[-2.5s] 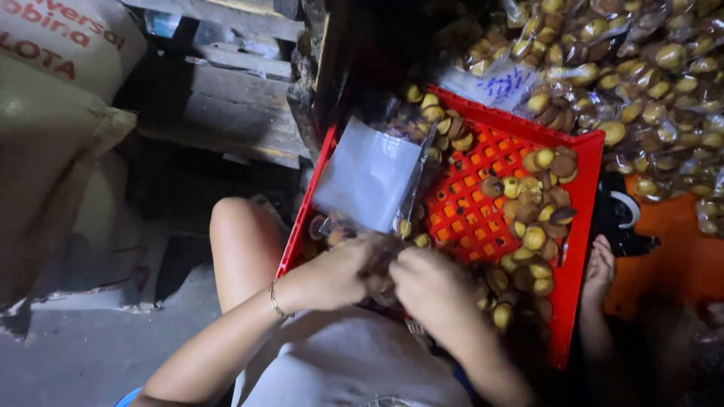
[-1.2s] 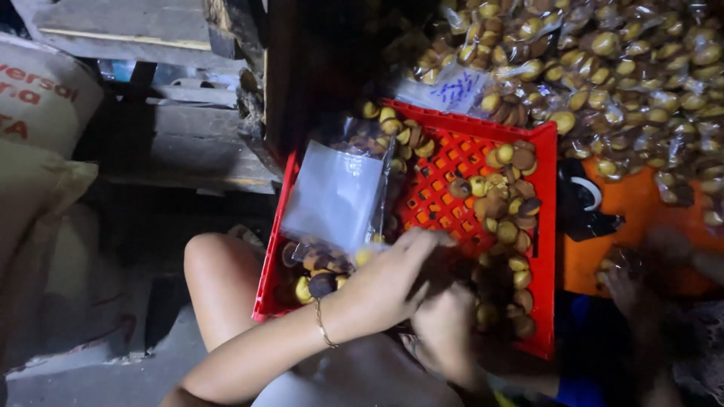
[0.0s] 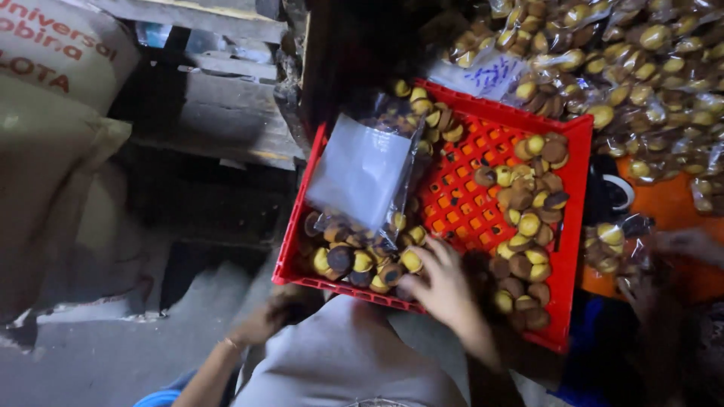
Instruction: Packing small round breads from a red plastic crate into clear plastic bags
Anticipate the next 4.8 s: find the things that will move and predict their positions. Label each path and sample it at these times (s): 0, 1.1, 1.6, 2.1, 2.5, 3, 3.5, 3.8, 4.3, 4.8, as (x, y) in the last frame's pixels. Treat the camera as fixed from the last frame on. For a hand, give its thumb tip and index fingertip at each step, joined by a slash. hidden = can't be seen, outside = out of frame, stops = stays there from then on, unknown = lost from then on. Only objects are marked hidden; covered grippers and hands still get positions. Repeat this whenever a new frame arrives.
left hand: (288, 313)/(301, 302) (207, 345)/(214, 334) (205, 357)/(210, 348) (202, 353)/(208, 340) (199, 357)/(208, 344) (223, 337)/(231, 325) (272, 330)/(292, 329) (299, 356)/(324, 361) (369, 228)/(370, 214) (370, 203)/(363, 208)
right hand: (403, 279)/(413, 246) (447, 238)/(459, 189) (386, 293)/(391, 284) (424, 271)/(423, 269) (397, 287)/(398, 281) (375, 283)/(394, 288) (392, 276)/(405, 287) (450, 307)/(441, 289) (535, 297)/(540, 277) (459, 279)/(453, 260)

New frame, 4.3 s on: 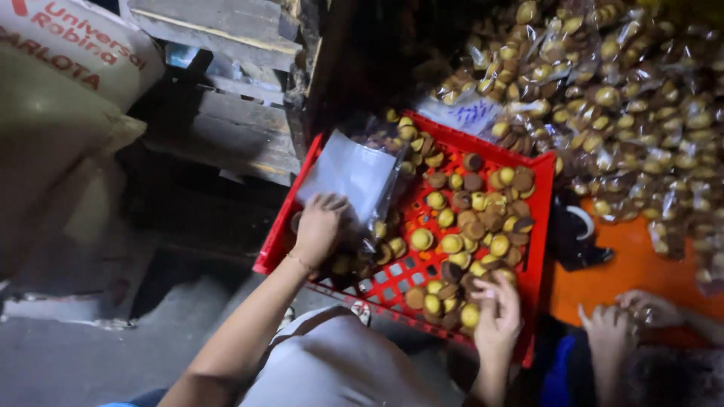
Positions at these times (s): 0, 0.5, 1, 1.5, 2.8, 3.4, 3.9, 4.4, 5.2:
clear plastic bag of breads: hidden hidden (400, 282) (356, 259) (398, 256) (407, 240) (417, 221) (424, 230) (568, 235)
left hand: (347, 221)/(350, 209) (350, 198)/(344, 203) (395, 271)/(399, 269) (343, 245)/(349, 239) (414, 245)/(416, 229) (400, 245)/(414, 213) (401, 222)/(414, 203) (433, 224)/(443, 206) (349, 205)/(339, 208)
right hand: (491, 293)/(497, 275) (421, 264)/(417, 247) (406, 243)/(403, 247) (442, 208)/(456, 192) (406, 265)/(401, 237) (435, 214)/(439, 202) (445, 217)/(462, 211) (420, 239)/(424, 235) (579, 222)/(600, 207)

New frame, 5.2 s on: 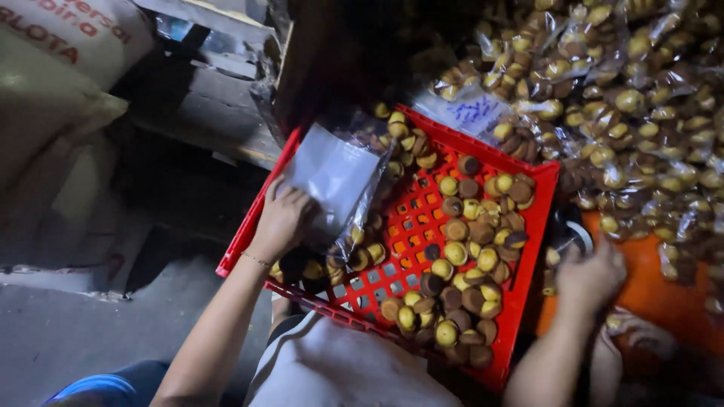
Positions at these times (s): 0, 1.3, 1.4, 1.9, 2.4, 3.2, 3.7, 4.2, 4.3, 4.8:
clear plastic bag of breads: hidden (297, 221) (300, 223) (330, 248) (379, 255) (356, 233) (329, 221) (345, 244) (352, 251) (397, 255)
handful of small round breads: (468, 165) (429, 140) (433, 144) (433, 150) hidden hidden hidden hidden hidden hidden
left hand: (320, 211)/(309, 213) (276, 219)/(297, 212) (281, 219)/(297, 214) (314, 228)/(336, 232) (376, 261)/(385, 242) (345, 258)/(373, 227) (315, 249)/(344, 224) (340, 267)/(363, 238) (344, 277)/(363, 241) (386, 285)/(405, 244)
right hand: (576, 246)/(602, 231) (401, 142)/(431, 126) (415, 141)/(434, 132) (424, 150)/(433, 128) (388, 268)/(384, 263) (448, 238)/(450, 233) (435, 250)/(450, 231) (364, 289)/(356, 275) (366, 291)/(359, 272) (405, 274)/(420, 274)

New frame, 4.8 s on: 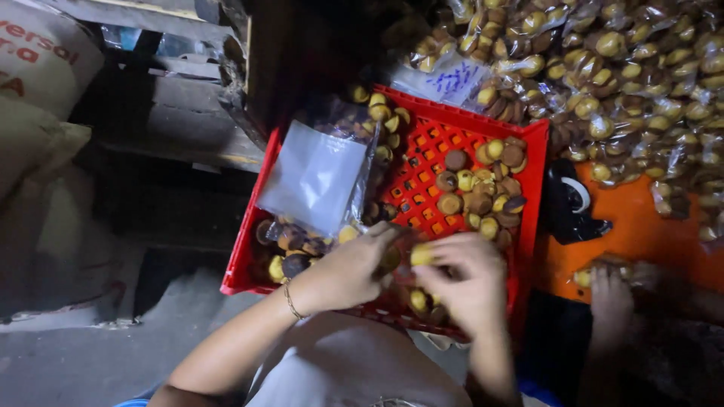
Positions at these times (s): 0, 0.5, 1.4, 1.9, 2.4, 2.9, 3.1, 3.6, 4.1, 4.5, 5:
clear plastic bag of breads: (402, 258) (518, 284) (563, 227) (563, 227) (563, 227) (563, 227) hidden hidden hidden hidden hidden
clear plastic bag of breads: hidden hidden (330, 276) (311, 243) (342, 257) (367, 273) (373, 279) (343, 265) (321, 250) (329, 250) (344, 245)
handful of small round breads: hidden hidden hidden (473, 221) (486, 202) (447, 195) (466, 171) (478, 170) (452, 144) hidden hidden
left hand: (394, 283)/(406, 237) (322, 234)/(329, 208) (317, 225)/(303, 249) (296, 228)/(304, 222) (323, 247)/(326, 236) (343, 256)/(349, 253) (337, 258)/(358, 259) (319, 251)/(341, 253) (304, 245)/(329, 242) (345, 262)/(354, 228) (338, 263)/(360, 230)
right hand: (410, 265)/(426, 262) (540, 286)/(541, 270) (387, 254)/(389, 275) (472, 234)/(480, 215) (469, 203)/(495, 199) (444, 212)/(444, 191) (453, 180)/(472, 157) (460, 178)/(501, 155) (441, 160)/(456, 133) (351, 265)/(348, 240) (402, 224)/(402, 214)

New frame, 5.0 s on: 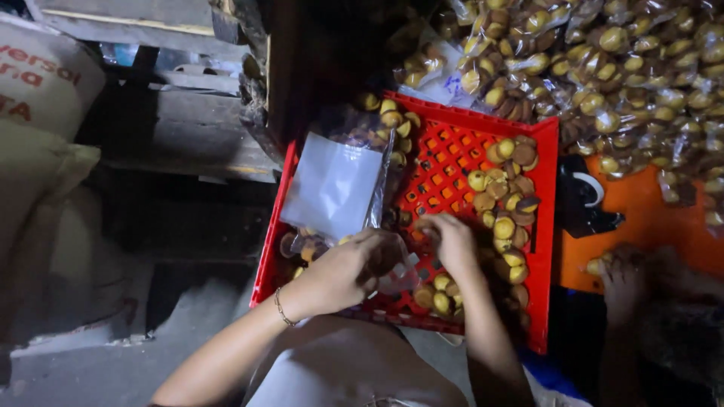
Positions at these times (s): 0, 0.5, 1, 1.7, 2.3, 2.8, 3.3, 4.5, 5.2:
clear plastic bag of breads: (394, 266) (436, 282) (458, 286) (446, 269) (575, 253) (590, 218) (590, 218) hidden hidden
clear plastic bag of breads: hidden hidden hidden hidden hidden hidden (383, 259) (377, 269) (398, 274)
handful of small round breads: hidden hidden hidden hidden hidden hidden hidden (480, 219) (501, 154)
left hand: (375, 278)/(393, 244) (409, 289)/(429, 246) (428, 290)/(442, 239) (441, 285)/(451, 239) (327, 234)/(337, 231) (352, 219)/(347, 217) (390, 240)/(376, 237) (355, 253)/(360, 246) (370, 255)/(394, 250)
right hand: (422, 230)/(421, 220) (465, 263)/(474, 242) (490, 251)/(495, 242) (431, 269)/(432, 264) (609, 257)/(610, 252) (414, 214)/(427, 167) (395, 260)/(384, 234) (465, 229)/(481, 210) (514, 170)/(503, 146)

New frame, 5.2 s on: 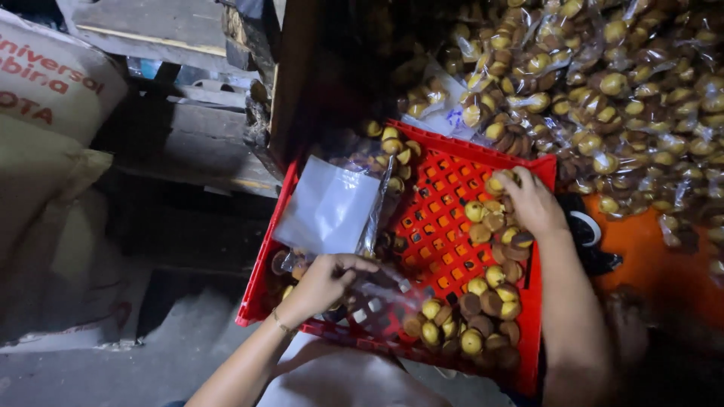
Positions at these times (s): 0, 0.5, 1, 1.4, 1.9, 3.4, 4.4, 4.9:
clear plastic bag of breads: (382, 296) (394, 274) (408, 235) (428, 267) (428, 259) (584, 258) (584, 258) hidden
clear plastic bag: hidden hidden hidden hidden hidden (385, 281) (369, 299) (381, 296)
handful of small round breads: (498, 184) (416, 253) (406, 229) hidden hidden hidden hidden hidden
handful of small round breads: hidden hidden hidden hidden hidden (516, 236) (518, 230) (474, 185)
left hand: (356, 275)/(380, 272) (397, 271)/(414, 248) (439, 288)/(445, 287) (414, 279)/(429, 249) (423, 273)/(433, 240) (378, 284)/(381, 257) (350, 286)/(341, 272) (361, 273)/(372, 270)
right hand: (510, 200)/(500, 176) (409, 271)/(410, 247) (406, 258)/(411, 213) (503, 231)/(506, 217) (510, 248)/(514, 235) (396, 268)/(395, 262) (503, 241)/(527, 224) (457, 195)/(473, 175)

